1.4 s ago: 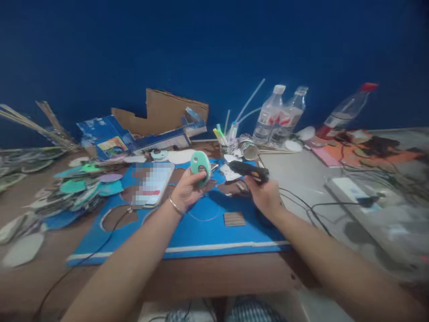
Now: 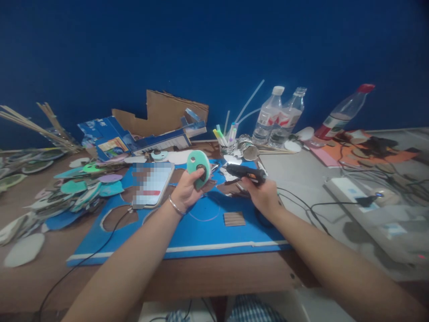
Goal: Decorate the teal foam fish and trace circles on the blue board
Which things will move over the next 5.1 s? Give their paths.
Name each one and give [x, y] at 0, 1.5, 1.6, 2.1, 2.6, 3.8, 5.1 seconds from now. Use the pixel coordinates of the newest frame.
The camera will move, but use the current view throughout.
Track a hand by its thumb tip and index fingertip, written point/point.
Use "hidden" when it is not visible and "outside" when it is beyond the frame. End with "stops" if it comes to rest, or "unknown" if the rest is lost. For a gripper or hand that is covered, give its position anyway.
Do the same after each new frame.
teal foam fish: [198, 167] [211, 175] stops
left hand: [205, 170]/[205, 167] [214, 182]/[212, 171] stops
right hand: [243, 178]/[244, 179] [246, 173]/[244, 188] [245, 174]/[244, 188] [245, 174]/[242, 187] [243, 175]/[243, 190] [242, 176]/[243, 194] [241, 177]/[243, 194]

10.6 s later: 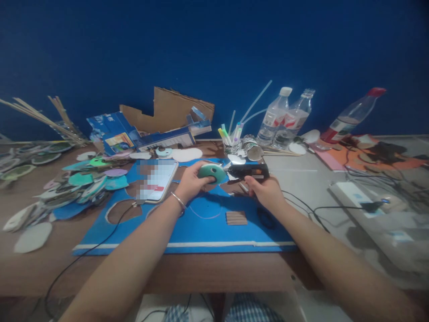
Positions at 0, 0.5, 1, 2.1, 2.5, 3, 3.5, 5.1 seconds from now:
black hot glue gun: [250, 171] [250, 171] [253, 174] [257, 170] [261, 163] [257, 163] [256, 164] [267, 161]
right hand: [246, 177]/[252, 195] [245, 178]/[251, 195] [248, 178]/[251, 194] [253, 173]/[253, 190] [257, 169]/[256, 181] [253, 170]/[252, 180] [253, 170]/[252, 181] [274, 173]/[272, 163]

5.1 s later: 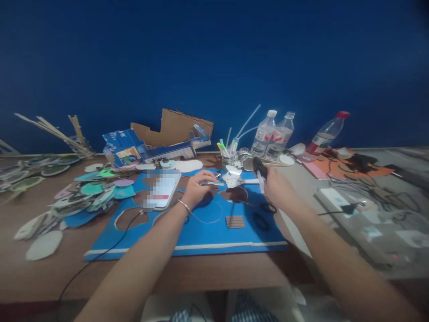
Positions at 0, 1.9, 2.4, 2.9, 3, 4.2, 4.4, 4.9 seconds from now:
teal foam fish: [211, 183] [208, 183] [209, 184] [214, 191] [218, 197] [218, 212] stops
black hot glue gun: [260, 170] [282, 192] stops
black-handled scissors: [257, 211] [257, 211] [257, 211] [257, 211] [257, 211] [255, 200] stops
left hand: [217, 186]/[217, 183] [209, 177]/[207, 170] [212, 178]/[210, 171] [214, 178]/[213, 176] [219, 185]/[216, 182] [210, 176]/[214, 178] [197, 156]/[199, 152] [161, 130]/[155, 123]

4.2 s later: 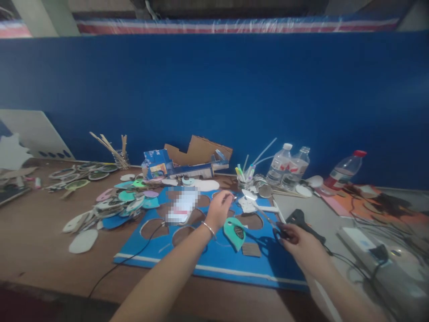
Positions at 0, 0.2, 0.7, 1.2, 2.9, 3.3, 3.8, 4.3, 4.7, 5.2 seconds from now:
black-handled scissors: [276, 226] [278, 231] [275, 235] [274, 232] [273, 212] [286, 211] [252, 241] stops
large brown cardboard sheet: [200, 153] [200, 153] [199, 152] [202, 152] [213, 207] [247, 184] [244, 178] [243, 180] [247, 181] [243, 182]
left hand: [233, 197]/[236, 199] [224, 178]/[225, 175] [191, 151]/[186, 145] [195, 147]/[193, 146] [184, 179]/[189, 182] [220, 211]/[219, 200] [221, 210]/[215, 194] [223, 216]/[217, 201] [226, 221]/[220, 204] [227, 224]/[222, 208]
right hand: [284, 241]/[282, 232] [275, 236]/[279, 228] [272, 243]/[274, 233] [271, 242]/[272, 231] [252, 218]/[255, 223] [265, 212]/[266, 217] [239, 242]/[238, 245] unknown

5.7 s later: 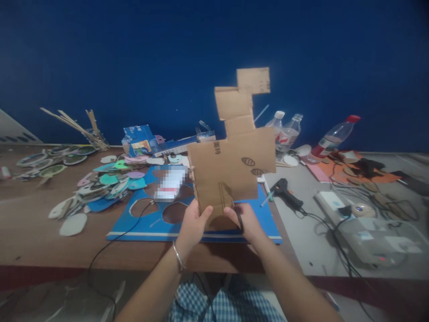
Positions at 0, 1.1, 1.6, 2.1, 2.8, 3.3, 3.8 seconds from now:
black-handled scissors: [236, 213] [232, 210] [255, 216] [251, 216] [241, 214] [236, 194] [232, 180]
large brown cardboard sheet: [230, 161] [228, 161] [233, 172] [237, 165] [239, 166] [236, 155] [234, 141]
left hand: [212, 205]/[209, 189] [203, 206]/[199, 192] [183, 190]/[187, 173] [163, 143]/[184, 146] [228, 189]/[221, 212] [225, 175]/[216, 195] [221, 153]/[208, 163]
right hand: [224, 209]/[220, 213] [221, 220]/[215, 217] [249, 229]/[245, 220] [243, 225]/[236, 199] [231, 219]/[226, 205] [228, 200]/[226, 201] [228, 186]/[229, 198]

